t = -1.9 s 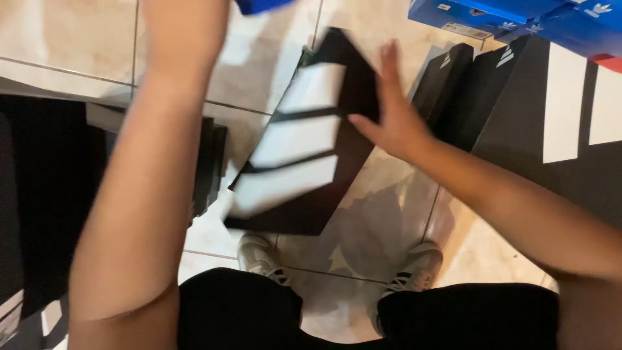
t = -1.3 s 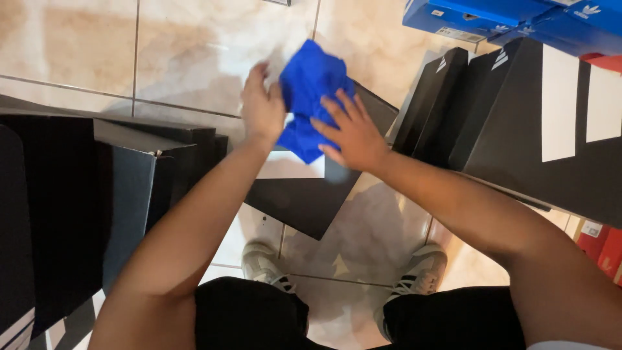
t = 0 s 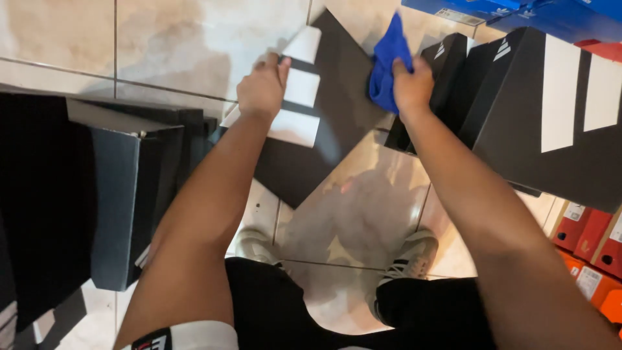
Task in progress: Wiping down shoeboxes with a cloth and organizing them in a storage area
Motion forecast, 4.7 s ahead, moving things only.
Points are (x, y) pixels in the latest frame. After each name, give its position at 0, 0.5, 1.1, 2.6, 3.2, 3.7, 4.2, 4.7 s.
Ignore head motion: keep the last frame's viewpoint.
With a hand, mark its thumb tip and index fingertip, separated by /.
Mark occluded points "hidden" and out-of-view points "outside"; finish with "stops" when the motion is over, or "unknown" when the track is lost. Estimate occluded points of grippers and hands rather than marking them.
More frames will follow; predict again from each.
blue cloth: (389, 68) (369, 100) (283, 98) (294, 41) (257, 88) (253, 150) (296, 139) (297, 115)
black shoebox with white stripes: (311, 109) (314, 83) (324, 79) (332, 79) (330, 81) (332, 62) (342, 39) (343, 11)
left hand: (285, 63)/(272, 61) (261, 46)/(260, 55) (269, 40)/(263, 34) (301, 55)/(301, 17) (270, 65)/(265, 78) (242, 129)/(238, 136) (301, 137)/(288, 114) (307, 114)/(286, 90)
right hand: (398, 64)/(400, 63) (377, 98)/(368, 94) (279, 153)/(274, 141) (337, 73)/(348, 39) (326, 90)/(335, 58) (328, 60)/(335, 30) (335, 141)/(314, 110) (342, 111)/(315, 81)

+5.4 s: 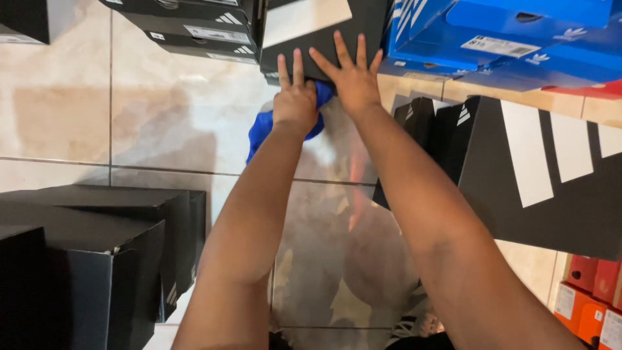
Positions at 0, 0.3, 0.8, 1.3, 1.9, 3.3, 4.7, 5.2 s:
blue cloth: (277, 124) (281, 118) (276, 112) (274, 109) (275, 108) (290, 106) (324, 233) (239, 281)
black shoebox with white stripes: (324, 24) (328, 28) outside outside outside outside (330, 1) (330, 1)
black shoebox with white stripes: (549, 175) (549, 175) (549, 175) (549, 175) (549, 175) (549, 175) (442, 175) (300, 195)
left hand: (309, 103)/(304, 86) (313, 90)/(309, 75) (311, 80)/(311, 69) (312, 81)/(308, 73) (312, 83)/(307, 74) (324, 89)/(311, 65) (344, 217)/(337, 199) (234, 263)/(238, 250)
right hand: (348, 81)/(313, 50) (349, 74)/(320, 36) (343, 59)/(323, 23) (338, 60)/(324, 25) (343, 63)/(324, 25) (348, 74)/(329, 25) (494, 129)/(513, 105) (328, 134)/(341, 99)

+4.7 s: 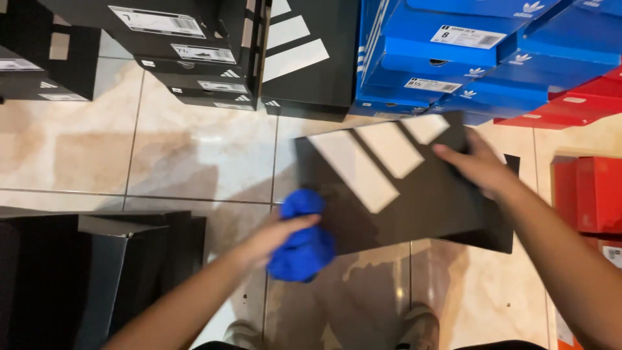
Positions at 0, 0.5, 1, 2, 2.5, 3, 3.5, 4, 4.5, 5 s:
blue cloth: (301, 238) (229, 295) (254, 303) (281, 151) (214, 225) (315, 141) (321, 144) (334, 210) (314, 194) (273, 230)
black shoebox with white stripes: (394, 183) (284, 210) (279, 206) (290, 210) (289, 215) (295, 218) (288, 204) stops
left hand: (316, 220)/(314, 211) (224, 274)/(229, 268) (257, 287)/(261, 280) (236, 228)/(228, 217) (237, 232)/(197, 226) (239, 233)/(228, 233) (233, 237)/(224, 240) (235, 238)/(226, 240) (234, 234)/(226, 230) (237, 234)/(227, 228)
right hand: (436, 149)/(453, 132) (308, 161)/(319, 135) (300, 155)/(302, 130) (285, 167)/(278, 141) (208, 228)/(225, 222) (321, 132)/(325, 141) (331, 136)/(330, 137) (343, 237)/(338, 236) (323, 207)/(321, 201) (267, 224)/(262, 218)

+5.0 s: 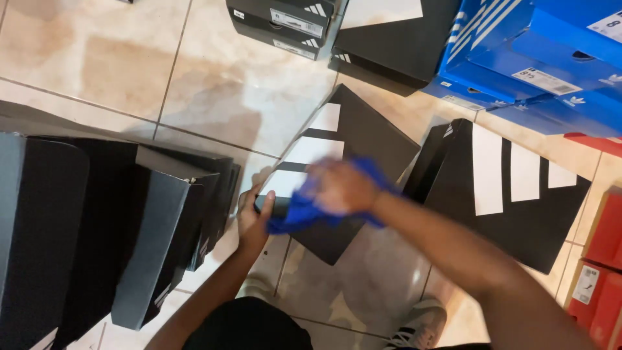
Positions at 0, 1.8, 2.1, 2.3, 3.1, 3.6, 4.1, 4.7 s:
blue cloth: (321, 199) (420, 206) (415, 182) (388, 212) (570, 268) (507, 233) (381, 192) (414, 165)
black shoebox with white stripes: (335, 173) (357, 194) (363, 186) (370, 186) (373, 186) (357, 182) (337, 167) (350, 124)
left hand: (276, 193)/(264, 184) (296, 163)/(317, 134) (294, 159)/(317, 131) (294, 158)/(316, 129) (296, 156)/(316, 124) (296, 130)/(296, 134) (308, 137)/(296, 139) (315, 85)/(299, 82)
right hand: (316, 192)/(310, 184) (406, 232)/(394, 216) (410, 202)/(406, 180) (395, 244)/(383, 232) (521, 237)/(513, 240) (500, 214)/(485, 199) (380, 176)/(410, 172) (415, 131)/(444, 119)

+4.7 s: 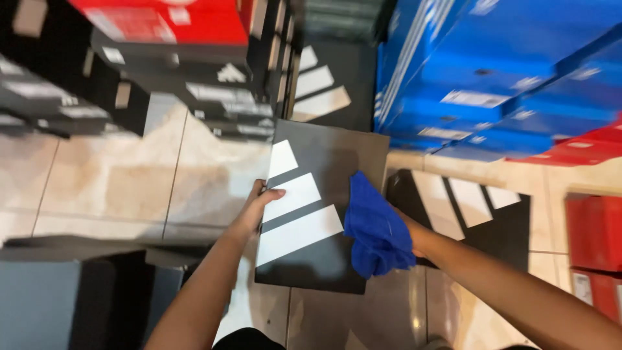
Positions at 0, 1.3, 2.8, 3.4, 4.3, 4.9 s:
blue cloth: (377, 228) (421, 181) (369, 166) (461, 213) (449, 203) (438, 180)
black shoebox with white stripes: (321, 206) (349, 157) (353, 80) (349, 108) stops
black shoebox with white stripes: (466, 216) (466, 216) (466, 216) (466, 216) (488, 227) (485, 233)
left hand: (283, 192)/(275, 188) (288, 178)/(291, 155) (314, 128)/(303, 132) (393, 207)/(390, 203) (421, 226)/(411, 204) (421, 225)/(410, 203)
right hand: (367, 205)/(392, 187) (404, 198)/(424, 174) (374, 157)/(389, 121) (479, 205)/(482, 202) (440, 212)/(449, 194) (427, 176)/(431, 181)

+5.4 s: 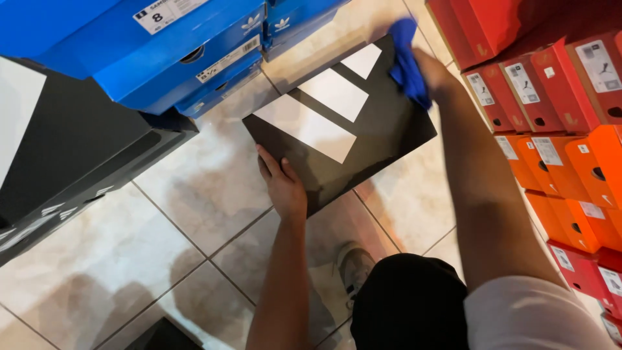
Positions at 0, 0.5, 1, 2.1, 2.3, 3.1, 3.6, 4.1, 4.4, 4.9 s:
blue cloth: (408, 66) (414, 154) (278, 231) (247, 125) (257, 165) (209, 218) (254, 261) (336, 292) (412, 229) (367, 160)
black shoebox with white stripes: (340, 124) (340, 119) (337, 117) (335, 122) (340, 134) (300, 176) (318, 202) (318, 198) (314, 181) (304, 187)
left hand: (286, 159)/(258, 146) (286, 157)/(260, 142) (288, 156)/(259, 141) (243, 133)/(240, 121) (259, 177)/(256, 168) (209, 216)/(201, 207) (215, 277)/(230, 250) (314, 310)/(322, 283) (407, 246)/(417, 228) (372, 183)/(381, 168)
right hand: (410, 44)/(396, 60) (426, 147)/(419, 146) (299, 230)/(296, 234) (381, 98)/(397, 71) (380, 111)/(398, 82) (361, 136)/(370, 128) (438, 197)/(403, 177) (445, 205)/(421, 155) (430, 179)/(414, 146) (426, 166)/(410, 149)

